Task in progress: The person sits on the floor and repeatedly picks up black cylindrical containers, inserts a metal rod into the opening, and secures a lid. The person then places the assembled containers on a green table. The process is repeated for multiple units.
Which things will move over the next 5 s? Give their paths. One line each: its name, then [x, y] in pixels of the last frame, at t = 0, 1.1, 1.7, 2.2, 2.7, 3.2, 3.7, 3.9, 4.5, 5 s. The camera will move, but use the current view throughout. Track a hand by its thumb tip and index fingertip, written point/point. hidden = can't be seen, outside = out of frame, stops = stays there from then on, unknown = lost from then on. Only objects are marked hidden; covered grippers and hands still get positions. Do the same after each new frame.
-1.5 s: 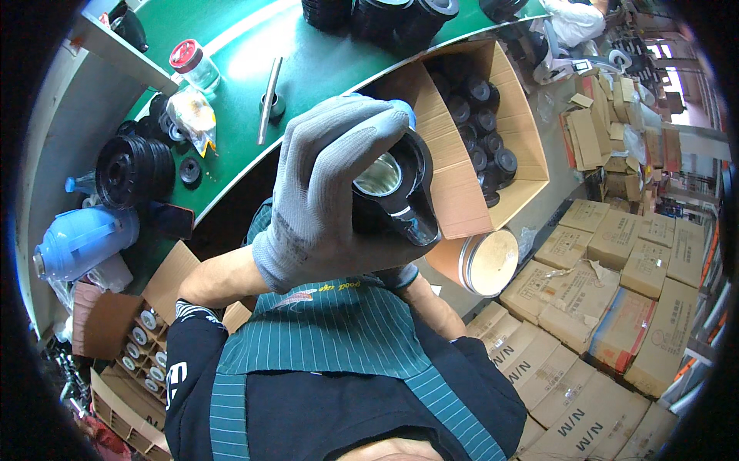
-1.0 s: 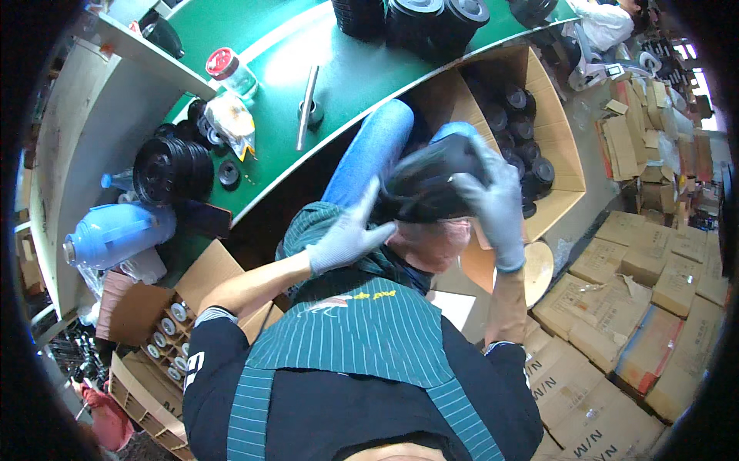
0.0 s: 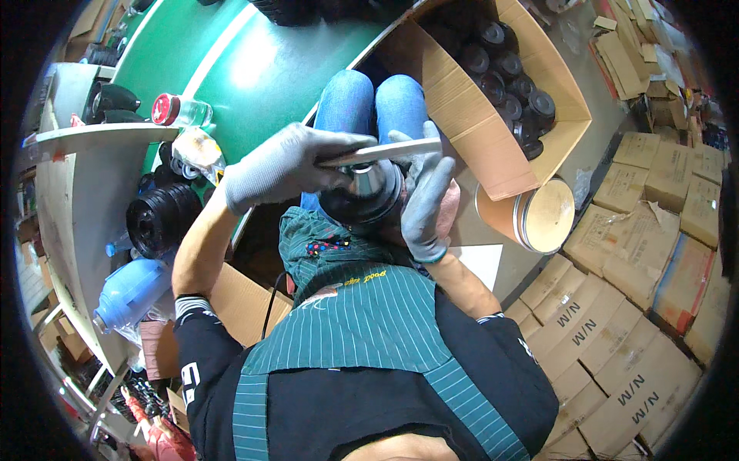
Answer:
metal T-handle wrench: [372, 159] [334, 166] [344, 216] [354, 177] [362, 149] [372, 170] [375, 167] [372, 166] [370, 146] [361, 146]
left hand: [343, 176]/[369, 133] [377, 106]/[397, 87] [404, 101]/[414, 72] [367, 190]/[333, 190] [361, 171]/[315, 175] [348, 155]/[329, 167] [342, 157]/[333, 143] [333, 152]/[335, 129] [335, 128]/[335, 124] [346, 173]/[334, 139]
right hand: [456, 157]/[430, 124] [394, 276]/[402, 265] [424, 135]/[319, 148] [389, 75]/[318, 79] [396, 73]/[363, 70] [374, 100]/[388, 113] [368, 115]/[386, 118] [361, 124]/[385, 130] [386, 121]/[390, 143] [388, 81]/[403, 117]

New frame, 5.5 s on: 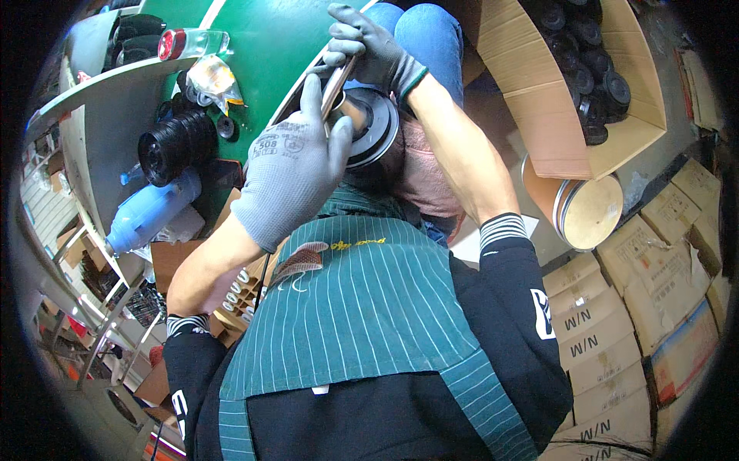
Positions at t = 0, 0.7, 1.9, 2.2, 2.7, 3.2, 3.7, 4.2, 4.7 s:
black thermos jug: [369, 144] [369, 144] [369, 144] [369, 154] [393, 87] [338, 189] [337, 194] [323, 211] [294, 267]
metal T-handle wrench: [337, 95] [357, 109] [358, 90] [270, 22] [263, 28] stops
left hand: [349, 126]/[305, 78] [338, 111]/[347, 86] [324, 53]/[330, 52] [268, 35]/[273, 41] [282, 84]/[256, 50] [348, 208]/[343, 123] [377, 230]/[368, 180] [301, 223]/[302, 122] [288, 263]/[339, 171]
right hand: [329, 5]/[356, 36] [389, 30]/[414, 70] [425, 149]/[432, 86] [377, 187]/[386, 116] [459, 123]/[483, 72] [344, 199]/[366, 128] [365, 181]/[373, 177] [414, 260]/[380, 213] [395, 374]/[366, 306]

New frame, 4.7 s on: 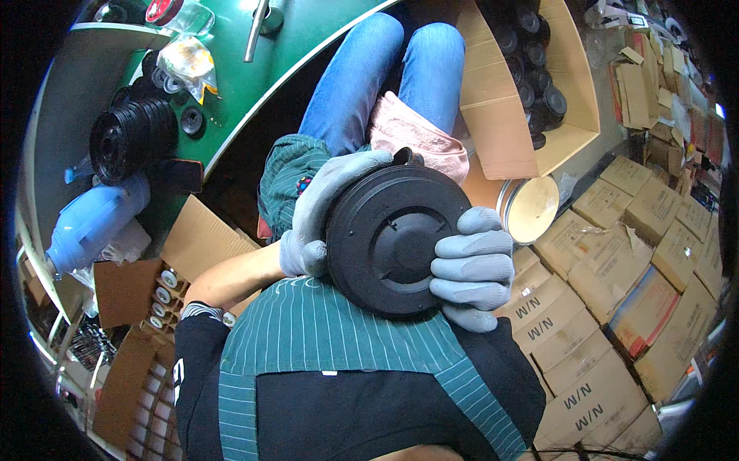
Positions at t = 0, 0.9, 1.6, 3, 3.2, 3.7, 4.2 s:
black thermos jug: [398, 236] [398, 160] outside hidden hidden hidden hidden
black thermos jug: hidden hidden hidden hidden hidden outside [344, 50]
left hand: [323, 257]/[369, 157] [350, 139]/[366, 110] [292, 46]/[263, 8] unknown
right hand: [476, 340]/[430, 284] [401, 201]/[416, 125] [436, 24]/[391, 17] [437, 32]/[386, 24] [426, 30]/[380, 25] [340, 50]/outside [400, 104]/[427, 70]

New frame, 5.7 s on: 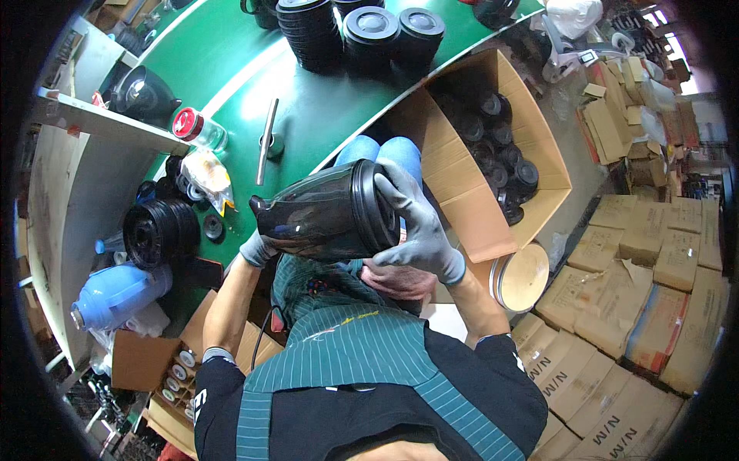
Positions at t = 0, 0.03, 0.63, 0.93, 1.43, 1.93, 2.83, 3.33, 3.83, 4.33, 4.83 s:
metal T-handle wrench: [268, 142] [268, 142] [268, 142] [268, 142] [268, 142] [268, 142] [268, 142] [268, 142] [268, 142] [268, 142] [336, 151]
black thermos jug: [318, 216] [317, 217] [329, 200] [326, 215] [336, 217] [354, 219] [337, 235] [326, 231] [327, 244] [403, 241] [365, 257]
round black lid: [379, 207] [378, 210] [394, 183] [383, 206] [389, 200] [416, 182] [405, 221] [397, 224] [391, 254] [428, 203] [364, 247]
left hand: [267, 196]/[306, 195] [266, 196]/[305, 196] [277, 202]/[302, 188] [296, 207]/[302, 195] [315, 211]/[329, 190] [302, 204]/[295, 178] [281, 220]/[290, 194] [292, 226]/[293, 201] [294, 235]/[299, 214] [335, 248]/[358, 228] [322, 164]/[324, 139]
right hand: [369, 268]/[370, 179] [370, 271]/[372, 182] [404, 215]/[411, 170] [391, 230]/[389, 181] [394, 247]/[382, 183] [393, 177]/[393, 146] [408, 198]/[388, 195] [399, 239]/[397, 187] [386, 268]/[403, 182] [419, 226]/[413, 183] [452, 194]/[414, 161]

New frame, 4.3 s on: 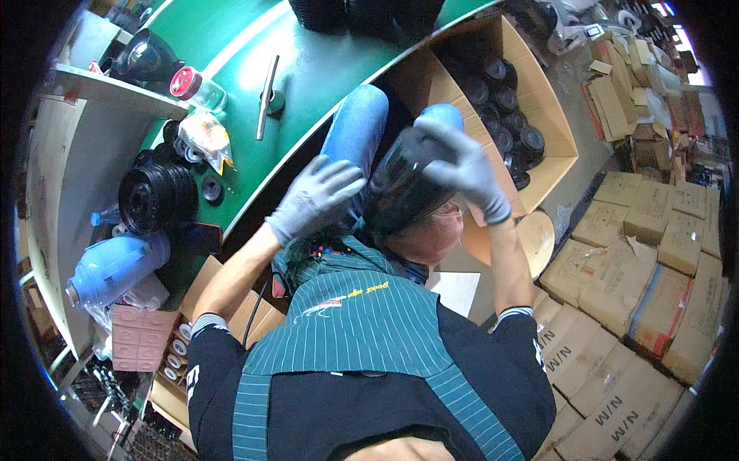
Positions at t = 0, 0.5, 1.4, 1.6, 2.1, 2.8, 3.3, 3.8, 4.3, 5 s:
metal T-handle wrench: [268, 98] [338, 100] [376, 179] [395, 187] [381, 183] [257, 101] stops
black thermos jug: [410, 184] [370, 205] [370, 205] [370, 205] [370, 205] [370, 205] [372, 200] [342, 125] outside outside
round black lid: [436, 141] [369, 190] [369, 190] [369, 190] [369, 190] [369, 190] [380, 179] [400, 91] hidden hidden
left hand: [338, 204]/[362, 181] [323, 114]/[325, 90] [383, 109]/[405, 105] [472, 138]/[478, 163] [426, 157]/[406, 157] [262, 104]/[238, 105] [290, 157]/[275, 129] [319, 177]/[292, 148] outside [153, 58]/[144, 53]
right hand: [426, 171]/[419, 128] [460, 138]/[418, 109] [405, 268]/[412, 260] [340, 294]/[359, 270] [437, 235]/[377, 216] [392, 407]/[332, 370] [380, 223]/[388, 169] [409, 106]/[381, 104] [411, 111]/[363, 114] [403, 109]/[358, 116]

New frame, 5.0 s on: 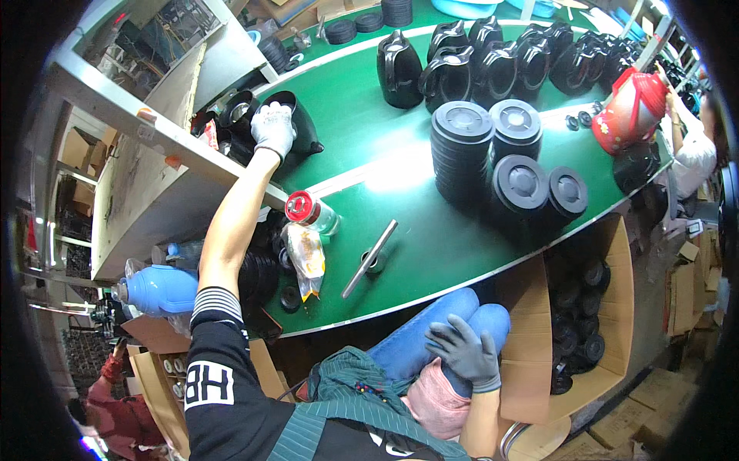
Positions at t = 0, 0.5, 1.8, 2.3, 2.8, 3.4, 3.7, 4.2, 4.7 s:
black thermos jug: [290, 127] [355, 153] [374, 315] [376, 293] [384, 321] [390, 351] [389, 361] [373, 371] [380, 363]
round black lid: [521, 182] [521, 182] [521, 182] [520, 176] [433, 333] [455, 360] [456, 370] [415, 413] [443, 400]
left hand: [290, 129]/[283, 117] [311, 171]/[316, 153] [352, 308]/[362, 286] [370, 316]/[382, 299] [374, 316]/[390, 302] [351, 321]/[354, 300] [348, 329]/[352, 310] [351, 354]/[365, 320] [348, 322]/[362, 303]
right hand: [487, 331]/[448, 316] [440, 322]/[457, 279] [415, 390]/[411, 364] [496, 192]/[533, 160] [403, 384]/[433, 308] [463, 379]/[455, 333] [472, 363]/[464, 326] [381, 442]/[423, 372] [434, 424]/[478, 354]

